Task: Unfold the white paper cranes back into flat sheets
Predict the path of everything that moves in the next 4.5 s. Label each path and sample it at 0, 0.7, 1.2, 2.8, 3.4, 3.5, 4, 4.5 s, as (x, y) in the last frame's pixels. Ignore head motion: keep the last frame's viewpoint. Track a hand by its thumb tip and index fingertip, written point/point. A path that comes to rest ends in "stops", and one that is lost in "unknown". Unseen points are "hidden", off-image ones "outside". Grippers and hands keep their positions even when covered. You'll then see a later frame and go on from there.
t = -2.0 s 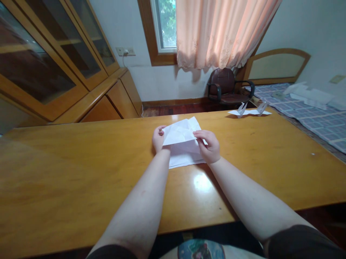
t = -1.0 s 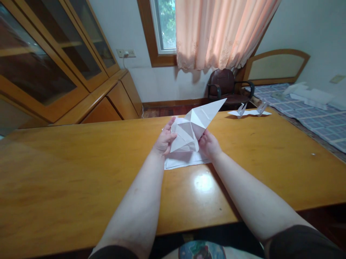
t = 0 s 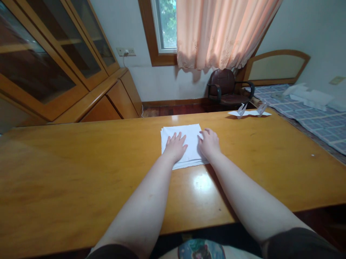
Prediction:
white paper crane: (260, 111) (260, 111) (260, 111) (257, 112) (188, 141) (188, 141) (185, 144) (189, 141)
left hand: (187, 146)/(187, 136) (179, 141)/(176, 132) (178, 140)/(175, 132) (178, 134)/(180, 130) (186, 134)/(186, 134) (185, 134)/(186, 134) (182, 134)/(184, 130) (185, 132)/(186, 129)
right hand: (200, 138)/(199, 133) (189, 143)/(191, 133) (180, 134)/(182, 124) (256, 118)/(256, 112) (194, 140)/(188, 137) (193, 140)/(188, 137) (189, 143)/(183, 141) (195, 138)/(190, 137)

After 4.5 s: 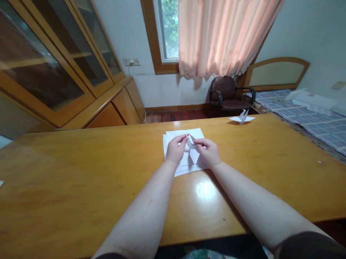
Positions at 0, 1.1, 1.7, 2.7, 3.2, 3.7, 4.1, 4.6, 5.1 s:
white paper crane: (192, 147) (191, 143) (193, 141) (194, 137) (196, 142) (193, 139) (195, 140) stops
left hand: (187, 138)/(188, 135) (186, 137)/(186, 137) (192, 146)/(184, 132) (194, 143)/(191, 136) (195, 146)/(193, 143) (193, 143)/(188, 137) (193, 143)/(191, 136) (193, 144)/(193, 142) (192, 142)/(193, 141)
right hand: (197, 144)/(193, 143) (193, 145)/(194, 138) (197, 140)/(200, 140) (196, 140)/(199, 140) (195, 146)/(197, 142) (195, 143)/(199, 141) (196, 142)/(196, 145) stops

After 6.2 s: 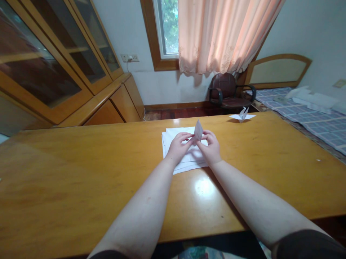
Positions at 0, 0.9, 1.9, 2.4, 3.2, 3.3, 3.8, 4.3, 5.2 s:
white paper crane: (197, 135) (193, 140) (192, 141) (193, 140) (194, 141) (196, 141) (194, 139) (200, 137) (202, 135)
left hand: (193, 141)/(194, 137) (192, 139)/(194, 136) (195, 143)/(193, 133) (192, 139)/(185, 126) (192, 140)/(187, 132) (194, 141)/(188, 134) (191, 140)/(190, 134) (197, 145)/(195, 144) (190, 140)/(192, 138)
right hand: (196, 140)/(199, 141) (197, 140)/(199, 133) (193, 142)/(193, 136) (195, 139)/(197, 136) (198, 138)/(196, 140) (199, 136)/(198, 137) (196, 140)/(200, 133) (202, 136)/(202, 134) (207, 134)/(204, 130)

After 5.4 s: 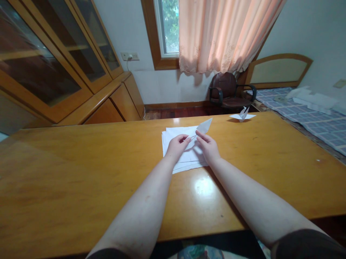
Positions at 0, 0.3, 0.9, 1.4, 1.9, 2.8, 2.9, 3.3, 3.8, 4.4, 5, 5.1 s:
white paper crane: (197, 135) (201, 134) (195, 139) (193, 141) (190, 141) (190, 141) (189, 141) (191, 141) (190, 139) (189, 136) stops
left hand: (191, 139)/(191, 138) (190, 140)/(190, 140) (194, 142)/(191, 138) (189, 139)/(187, 138) (191, 139)/(190, 140) (190, 138)/(189, 135) (190, 138)/(189, 135) (190, 137)/(186, 133) (185, 134)/(192, 137) (188, 136)/(192, 136) (190, 139)/(191, 137) (191, 139)/(191, 137)
right hand: (198, 137)/(197, 131) (204, 135)/(204, 129) (197, 138)/(196, 132) (193, 142)/(197, 136) (192, 144)/(195, 135) (195, 139)/(194, 138) (194, 140)/(194, 141) (196, 137)/(195, 141) (194, 140)/(191, 139) (192, 142)/(189, 138) (191, 143)/(191, 136) (192, 142)/(192, 137)

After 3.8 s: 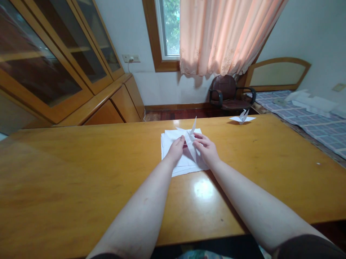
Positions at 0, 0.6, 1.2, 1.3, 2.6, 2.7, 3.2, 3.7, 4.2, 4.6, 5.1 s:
left hand: (186, 136)/(192, 139) (189, 138)/(192, 138) (191, 141)/(192, 139) (191, 141)/(192, 139) (191, 144)/(190, 139) (189, 143)/(190, 138) (190, 143)/(189, 140) (184, 140)/(185, 141) (182, 139)/(178, 136) (183, 142)/(185, 136) (190, 141)/(187, 142)
right hand: (194, 142)/(192, 142) (193, 144)/(190, 140) (191, 145)/(192, 138) (192, 144)/(193, 139) (194, 141)/(192, 143) (195, 140)/(193, 142) (196, 139)/(196, 145) (196, 139)/(198, 147) (196, 140)/(194, 146) (194, 142)/(191, 143) (192, 143)/(191, 139)

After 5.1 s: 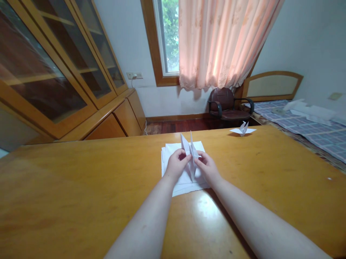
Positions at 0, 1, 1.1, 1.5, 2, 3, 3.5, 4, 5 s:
left hand: (191, 156)/(189, 158) (186, 152)/(184, 150) (186, 152)/(184, 147) (186, 154)/(186, 146) (186, 154)/(187, 146) (190, 160)/(190, 152) (187, 158)/(188, 154) (180, 151)/(176, 152) (184, 150)/(182, 147)
right hand: (194, 160)/(193, 154) (205, 152)/(205, 154) (207, 150)/(204, 153) (203, 151)/(200, 150) (198, 155)/(191, 153) (204, 149)/(198, 149) (202, 152)/(197, 151) (203, 152)/(198, 150) (204, 152)/(202, 148)

